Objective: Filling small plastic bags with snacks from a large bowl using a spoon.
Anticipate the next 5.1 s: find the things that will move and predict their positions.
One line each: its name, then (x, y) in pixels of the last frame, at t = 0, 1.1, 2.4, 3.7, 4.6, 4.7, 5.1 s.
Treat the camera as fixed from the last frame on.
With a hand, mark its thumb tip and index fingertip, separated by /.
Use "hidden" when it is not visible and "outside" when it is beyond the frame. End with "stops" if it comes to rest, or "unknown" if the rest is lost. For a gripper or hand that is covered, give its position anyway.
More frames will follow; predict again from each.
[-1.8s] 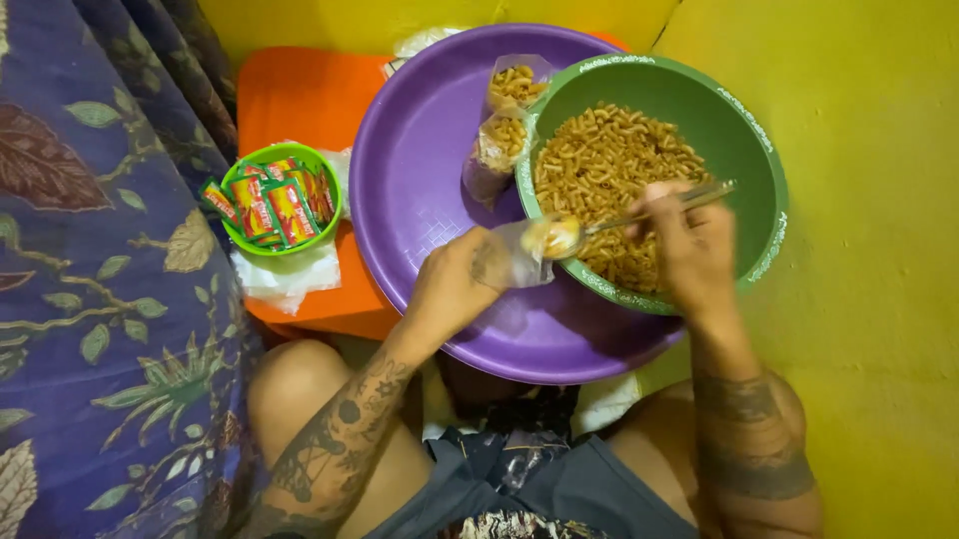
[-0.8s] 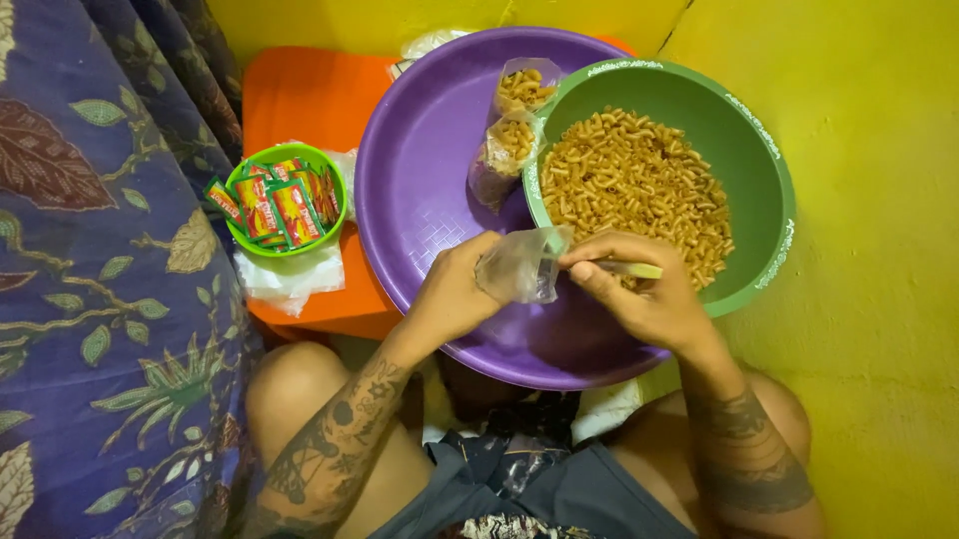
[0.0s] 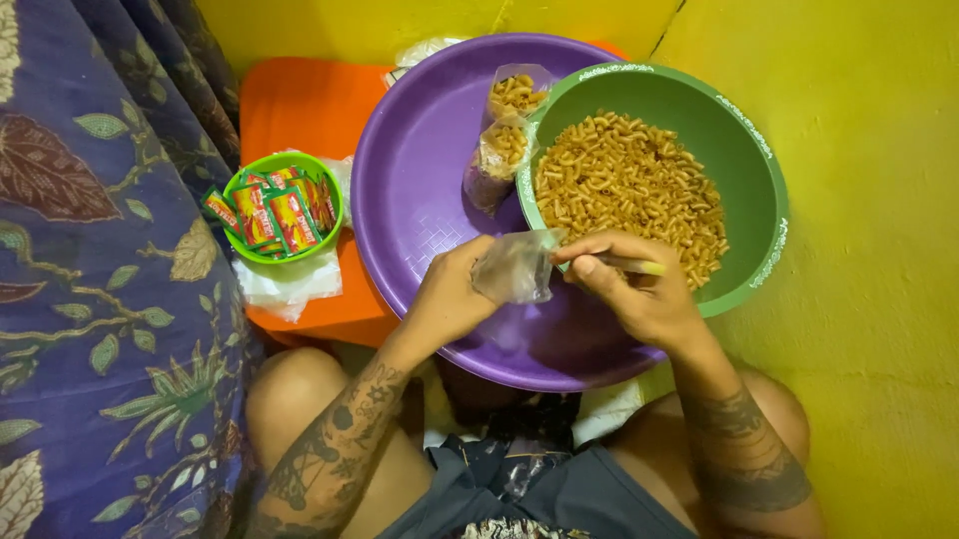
metal spoon: (587, 260) (578, 264) (590, 266) (573, 270) (558, 279) (567, 274) (560, 282)
left hand: (512, 289)/(508, 266) (523, 289)/(514, 264) (539, 305)/(533, 268) (523, 294)/(521, 261) (515, 295)/(511, 264) stops
right hand: (576, 263)/(558, 254) (559, 273)/(549, 263) (573, 275)/(559, 265) (555, 271)/(547, 273) (542, 285)/(529, 279) (555, 275)/(541, 269) (547, 290)/(532, 283)

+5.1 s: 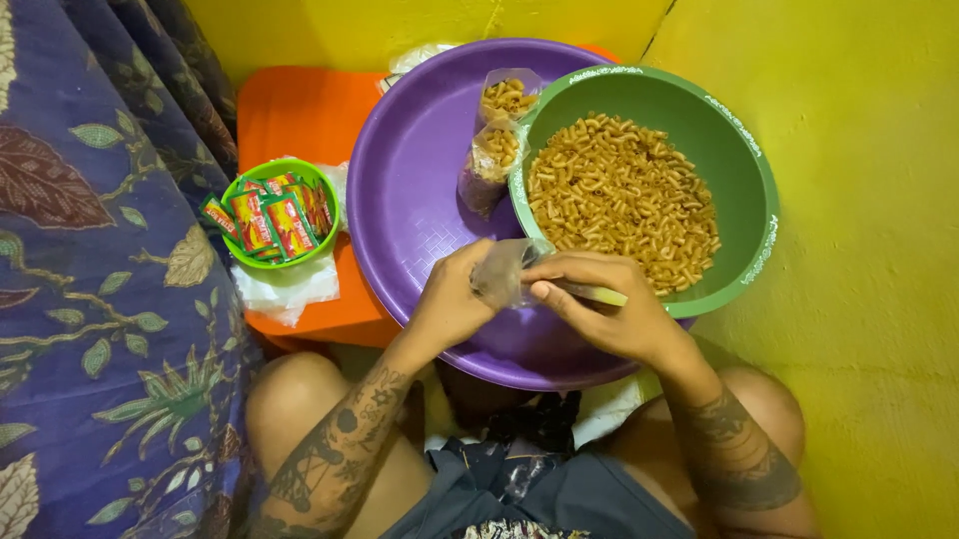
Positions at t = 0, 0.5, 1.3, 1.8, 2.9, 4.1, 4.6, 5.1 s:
metal spoon: (551, 281) (542, 287) (567, 284) (566, 286) (683, 197) (672, 203) (549, 274) (554, 293)
small clear plastic bag: (503, 274) (500, 275) (502, 278) (503, 281) (384, 194) (497, 259) (500, 282) (502, 281)
left hand: (514, 292)/(505, 266) (511, 288)/(498, 269) (524, 299)/(513, 267) (527, 303)/(521, 270) (460, 232)/(422, 198) (503, 289)/(487, 257) (492, 307)/(499, 271) (502, 303)/(501, 279)
right hand: (539, 289)/(524, 282) (532, 298)/(518, 285) (540, 281)/(517, 272) (536, 283)/(521, 283) (679, 185)/(664, 194) (658, 190)/(635, 207) (529, 270)/(526, 279) (527, 289)/(517, 288)

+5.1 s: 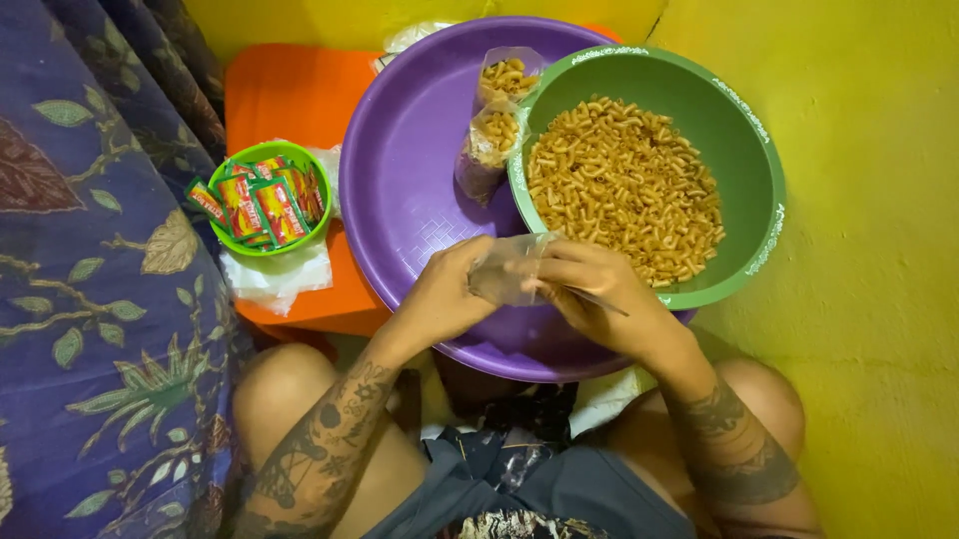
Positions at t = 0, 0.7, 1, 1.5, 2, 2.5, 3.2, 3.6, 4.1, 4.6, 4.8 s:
metal spoon: (557, 284) (561, 283) (576, 277) (568, 286) (560, 286) (563, 278) (580, 278) (588, 274) (588, 272) (578, 276) (565, 280)
left hand: (503, 294)/(503, 269) (510, 293)/(501, 270) (512, 293)/(502, 272) (510, 295)/(503, 272) (509, 299)/(504, 270) (501, 301)/(515, 258) stops
right hand: (529, 281)/(519, 280) (538, 287)/(523, 275) (549, 275)/(533, 267) (543, 287)/(529, 277) (538, 291)/(522, 284) (543, 285)/(526, 275) (550, 276)/(533, 270) (557, 272)/(543, 260) (556, 269)/(543, 261) (549, 275)/(537, 270) (543, 285)/(530, 276)

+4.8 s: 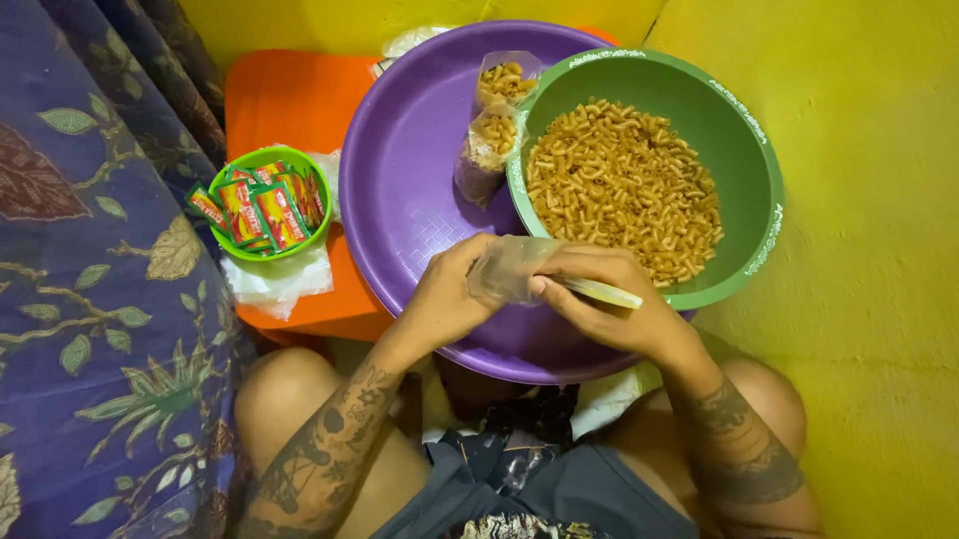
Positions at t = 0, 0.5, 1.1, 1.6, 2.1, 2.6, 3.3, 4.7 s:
metal spoon: (560, 280) (567, 276) (582, 273) (577, 277) (612, 227) (695, 131) (694, 162) (577, 238)
small clear plastic bag: (503, 269) (505, 265) (504, 265) (502, 265) (493, 250) (383, 180) (483, 230) (508, 251)
left hand: (508, 293)/(511, 256) (506, 293)/(509, 258) (506, 292)/(507, 254) (503, 288)/(504, 257) (502, 275)/(493, 225) (425, 207)/(398, 181) (495, 257)/(480, 226) (500, 269)/(501, 224)
right hand: (539, 285)/(527, 277) (542, 276)/(532, 268) (549, 269)/(532, 263) (549, 275)/(530, 267) (613, 219)/(582, 204) (695, 120)/(679, 128) (696, 147)/(672, 161) (547, 238)/(533, 229)

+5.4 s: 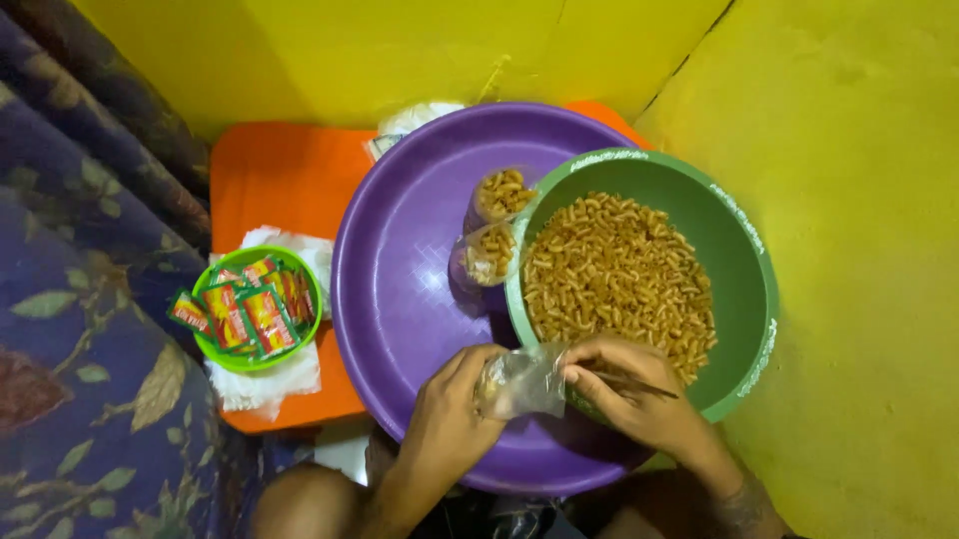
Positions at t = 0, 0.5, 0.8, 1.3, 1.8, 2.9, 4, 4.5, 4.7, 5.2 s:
metal spoon: (593, 371) (584, 376) (607, 396) (585, 410) (569, 427) (554, 385) (559, 419) (559, 430) (548, 433) (531, 437)
small clear plastic bag: (517, 383) (517, 384) (526, 393) (518, 401) (513, 405) (494, 370) (502, 397) (504, 399) (488, 399) (486, 393)
left hand: (507, 401)/(505, 354) (511, 408)/(505, 359) (507, 414)/(511, 366) (509, 423)/(512, 374) (515, 429)/(514, 378) (507, 402)/(497, 355) (499, 422)/(504, 375) (497, 430)/(498, 381) (483, 426)/(483, 383) (481, 418)/(480, 378)
right hand: (567, 377)/(563, 368) (554, 384)/(553, 378) (578, 400)/(571, 387) (569, 418)/(560, 407) (567, 437)/(555, 421) (536, 390)/(525, 375) (537, 421)/(529, 409) (536, 429)/(531, 419) (526, 435)/(516, 424) (515, 440)/(507, 430)

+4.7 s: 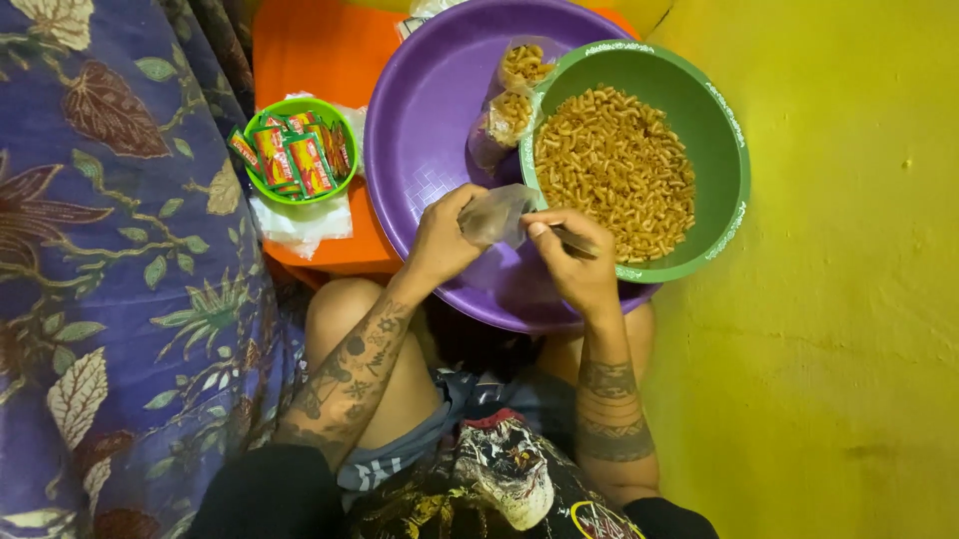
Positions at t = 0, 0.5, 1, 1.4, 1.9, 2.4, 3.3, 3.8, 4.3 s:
metal spoon: (547, 226) (533, 232) (549, 223) (543, 225) (550, 230) (571, 231) (652, 202) (655, 204) (512, 213)
right hand: (529, 228)/(521, 219) (519, 234)/(513, 226) (532, 223)/(526, 217) (529, 229)/(522, 219) (537, 224)/(528, 217) (561, 222)/(548, 212) (659, 192)/(645, 221) (677, 183)/(646, 198) (500, 211)/(492, 213)

